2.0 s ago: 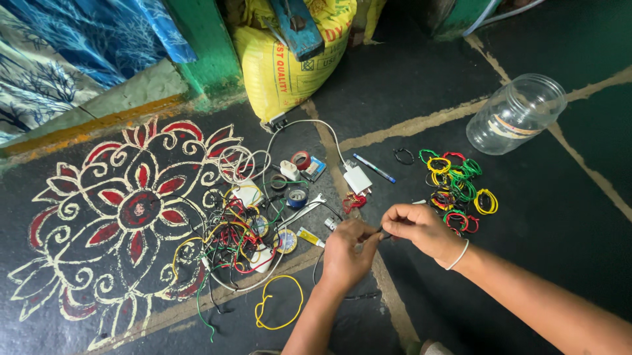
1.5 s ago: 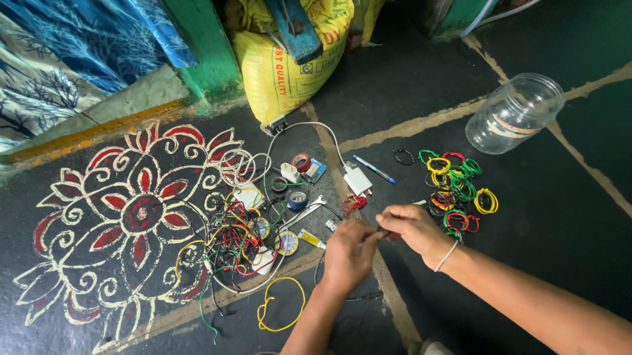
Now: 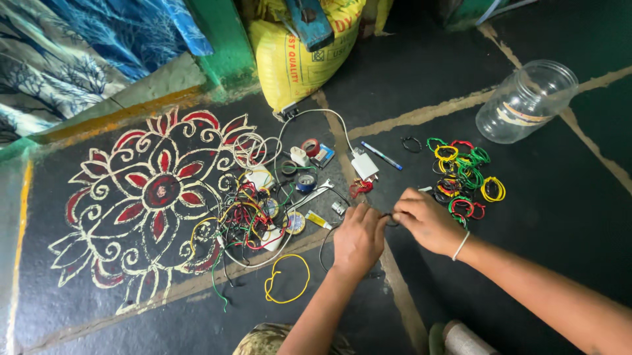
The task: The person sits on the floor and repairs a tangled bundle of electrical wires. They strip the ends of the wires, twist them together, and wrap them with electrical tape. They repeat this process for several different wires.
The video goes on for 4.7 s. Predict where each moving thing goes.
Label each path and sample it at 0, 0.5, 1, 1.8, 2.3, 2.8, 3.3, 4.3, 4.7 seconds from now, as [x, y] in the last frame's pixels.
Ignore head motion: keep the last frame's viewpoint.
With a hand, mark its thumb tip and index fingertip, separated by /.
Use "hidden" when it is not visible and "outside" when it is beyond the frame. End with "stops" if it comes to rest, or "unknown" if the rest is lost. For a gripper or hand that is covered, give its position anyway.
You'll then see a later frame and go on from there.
small black wire coil: [391, 220] [425, 198] [472, 176] [419, 169] stops
long green wire: [287, 193] [287, 193] [287, 193] [287, 193] [288, 178] [301, 185] [314, 186] [380, 112] [371, 144]
left hand: [385, 219]/[379, 219] [335, 250]/[327, 230] [318, 234]/[308, 221] [324, 190]/[311, 173] [327, 196]/[322, 177] [327, 189]/[325, 173] [282, 185]/[268, 173] [264, 188]/[261, 200] [304, 184]/[284, 158]
right hand: [396, 217]/[397, 215] [423, 192]/[423, 191] [474, 173]/[470, 167] [348, 171]/[348, 166] [310, 166]/[306, 173] [319, 163]/[323, 171] [334, 171]/[336, 177] [420, 105]/[416, 109] [392, 137]/[388, 139]

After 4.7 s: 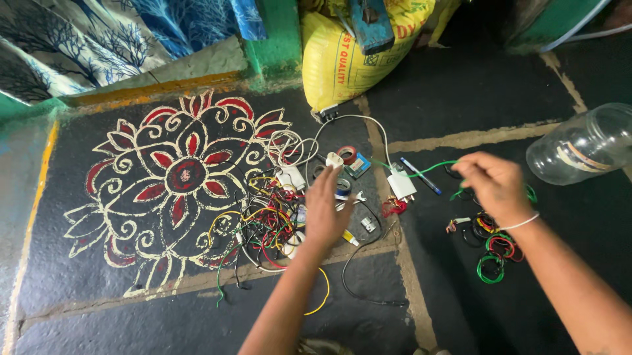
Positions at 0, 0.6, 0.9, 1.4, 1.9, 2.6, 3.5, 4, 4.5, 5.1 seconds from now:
long green wire: [434, 167] [384, 178] [379, 224] [395, 232] [386, 224] [409, 222] [404, 215] [408, 216] [401, 210] [435, 186]
left hand: [353, 197]/[338, 167] [370, 194]/[372, 181] [366, 187]/[389, 191] [394, 207]/[397, 227] [385, 216]/[392, 228] [395, 223]/[401, 209] [391, 218]/[395, 212] [392, 224]/[399, 210] [294, 218]/[304, 205] [402, 232]/[402, 222]
right hand: [461, 163]/[455, 164] [416, 242]/[417, 246] [402, 267]/[406, 276] [419, 203]/[412, 191] [401, 242]/[395, 240] [421, 221]/[410, 215] [425, 217]/[420, 213] [412, 219]/[414, 216] [444, 213]/[442, 222] [445, 188]/[437, 202]

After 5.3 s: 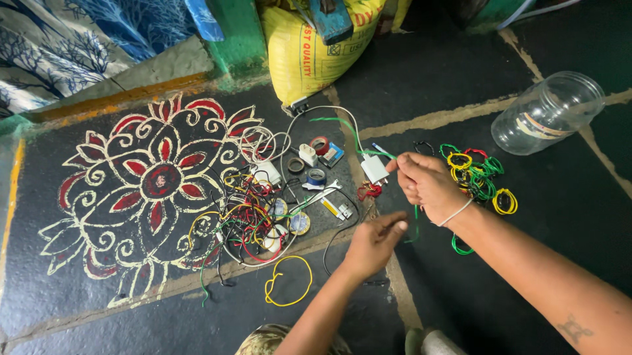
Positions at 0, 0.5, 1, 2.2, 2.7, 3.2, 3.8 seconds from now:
long green wire: [387, 156] [406, 145] [415, 140] [400, 158] [442, 159] [454, 173] [442, 160]
left hand: [404, 226]/[403, 217] [398, 222]/[397, 204] [392, 216]/[394, 213] [388, 205]/[386, 200] [402, 240]/[404, 242] [395, 237]/[396, 236] [346, 218]/[344, 211]
right hand: [402, 158]/[392, 172] [408, 141]/[399, 151] [417, 139]/[409, 147] [394, 165]/[391, 166] [445, 130]/[436, 135] [495, 117]/[489, 115] [501, 110]/[494, 110]

